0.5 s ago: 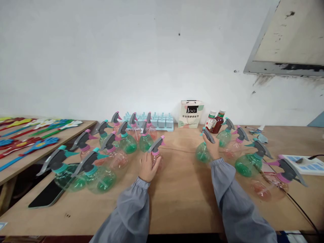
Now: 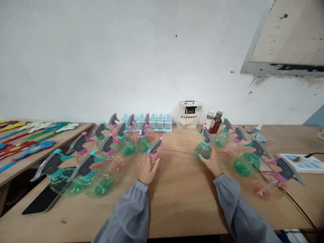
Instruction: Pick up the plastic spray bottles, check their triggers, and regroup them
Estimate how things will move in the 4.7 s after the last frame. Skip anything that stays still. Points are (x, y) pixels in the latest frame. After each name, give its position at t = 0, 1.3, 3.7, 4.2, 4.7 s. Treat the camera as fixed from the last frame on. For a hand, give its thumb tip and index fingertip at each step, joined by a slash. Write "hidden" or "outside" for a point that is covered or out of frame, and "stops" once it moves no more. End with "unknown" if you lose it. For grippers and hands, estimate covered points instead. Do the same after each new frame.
green spray bottle with teal trigger: (204, 148) (205, 135) stops
pink spray bottle with pink trigger: (153, 159) (162, 163) (181, 168) stops
green spray bottle with pink trigger: (144, 141) (144, 141) (154, 156) stops
left hand: (157, 159)/(154, 154) (164, 165)/(161, 154) (157, 166)/(151, 149) stops
right hand: (199, 153)/(209, 144) (172, 155)/(180, 141) (177, 149)/(171, 146) (178, 148)/(174, 146) (181, 146)/(178, 143)

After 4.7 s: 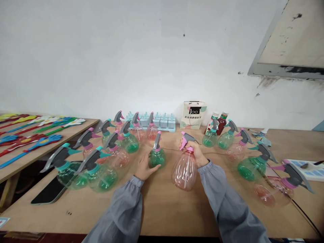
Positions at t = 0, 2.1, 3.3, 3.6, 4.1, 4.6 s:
pink spray bottle with pink trigger: (185, 166) (217, 148) stops
green spray bottle with pink trigger: (156, 155) (162, 157) (186, 169) (189, 167) (180, 164) (179, 166)
pink spray bottle with pink trigger: (152, 130) (152, 130) (154, 135) (153, 154) (152, 157) (152, 158)
left hand: (160, 165)/(154, 148) (166, 169)/(159, 152) (160, 138)/(152, 133) (159, 159)/(150, 151) (159, 162)/(151, 154) (159, 162)/(151, 153)
right hand: (185, 145)/(182, 143) (199, 160)/(204, 152) (183, 150)/(179, 145) (183, 147)/(178, 144) (181, 144)/(178, 142) (179, 147)/(174, 145)

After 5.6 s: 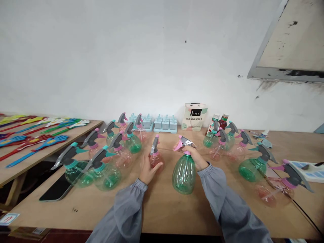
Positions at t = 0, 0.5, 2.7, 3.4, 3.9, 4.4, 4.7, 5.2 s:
green spray bottle with pink trigger: (185, 169) (211, 169) (230, 163) stops
pink spray bottle with pink trigger: (154, 157) (154, 158) (180, 166) (184, 164) (179, 162) (179, 166) stops
green spray bottle with teal trigger: (105, 173) (105, 173) (105, 173) (152, 157) (155, 148) stops
right hand: (182, 149)/(178, 148) (211, 151)/(211, 152) (176, 156)/(178, 142) (182, 146)/(177, 142) (181, 145)/(178, 142) (176, 149)/(171, 146) (178, 149)/(175, 148) (179, 149)/(174, 146)

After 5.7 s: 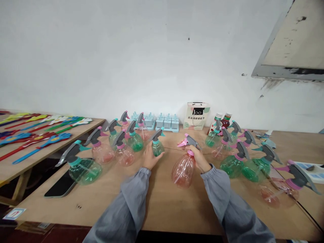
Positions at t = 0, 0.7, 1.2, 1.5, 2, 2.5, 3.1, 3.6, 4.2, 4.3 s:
pink spray bottle with pink trigger: (184, 166) (251, 196) (248, 188) stops
green spray bottle with teal trigger: (156, 146) (157, 146) (158, 146) (159, 148) (173, 160) (179, 164) (181, 164) (179, 161) (180, 167) (179, 166)
pink spray bottle with pink trigger: (124, 154) (124, 154) (124, 154) (124, 154) (124, 154) (124, 154) (133, 151) (153, 152) stops
left hand: (162, 152)/(153, 139) (163, 151)/(153, 139) (163, 151)/(153, 139) (161, 152)/(154, 141) (179, 169)/(169, 153) (132, 146)/(116, 142) (138, 147)/(127, 144) (159, 156)/(152, 148) stops
right hand: (185, 147)/(183, 147) (258, 177)/(262, 178) (255, 170)/(263, 168) unknown

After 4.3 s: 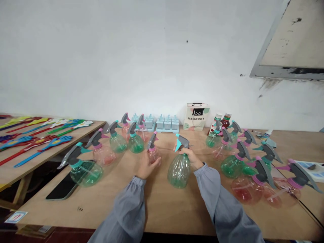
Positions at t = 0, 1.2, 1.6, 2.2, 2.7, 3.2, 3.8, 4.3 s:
green spray bottle with teal trigger: (179, 167) (189, 152) (192, 150) (198, 138) (200, 135) stops
pink spray bottle with pink trigger: (153, 153) (153, 154) (153, 154) (154, 154) (154, 154) (172, 164) (177, 164) (184, 168)
green spray bottle with teal trigger: (135, 141) (135, 141) (135, 141) (135, 141) (135, 141) (135, 141) (135, 140) (155, 154)
left hand: (159, 158)/(152, 149) (159, 157)/(152, 148) (159, 157)/(152, 148) (159, 158)/(153, 149) (159, 158)/(153, 149) (174, 175)/(170, 154) (141, 143)/(129, 137) (160, 159)/(148, 150)
right hand: (179, 152)/(176, 148) (187, 142)/(187, 140) (191, 143)/(195, 138) (194, 137)/(203, 134) (196, 133)/(207, 131) (169, 155)/(176, 139) (173, 152)/(173, 146) (176, 153)/(169, 147)

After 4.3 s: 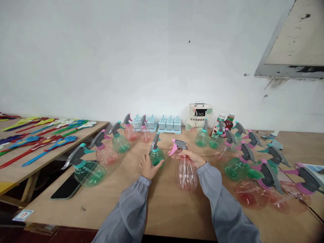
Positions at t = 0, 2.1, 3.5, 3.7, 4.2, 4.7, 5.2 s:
pink spray bottle with pink trigger: (186, 170) (181, 164) (207, 151) (206, 148) stops
green spray bottle with teal trigger: (156, 155) (156, 154) (160, 157) (168, 160) (182, 170) (183, 170) (185, 168)
pink spray bottle with pink trigger: (145, 133) (145, 133) (145, 133) (145, 133) (144, 131) (148, 137) (154, 160)
left hand: (161, 160)/(150, 151) (162, 160)/(151, 150) (164, 160)/(156, 150) (171, 169)/(163, 155) (149, 132)/(141, 128) (152, 137)/(148, 136) (159, 158)/(152, 155)
right hand: (178, 155)/(171, 148) (183, 147)/(182, 147) (198, 156)/(207, 150) (179, 161)/(187, 148) (177, 163)/(176, 151) (178, 162)/(175, 150) (182, 147)/(175, 145)

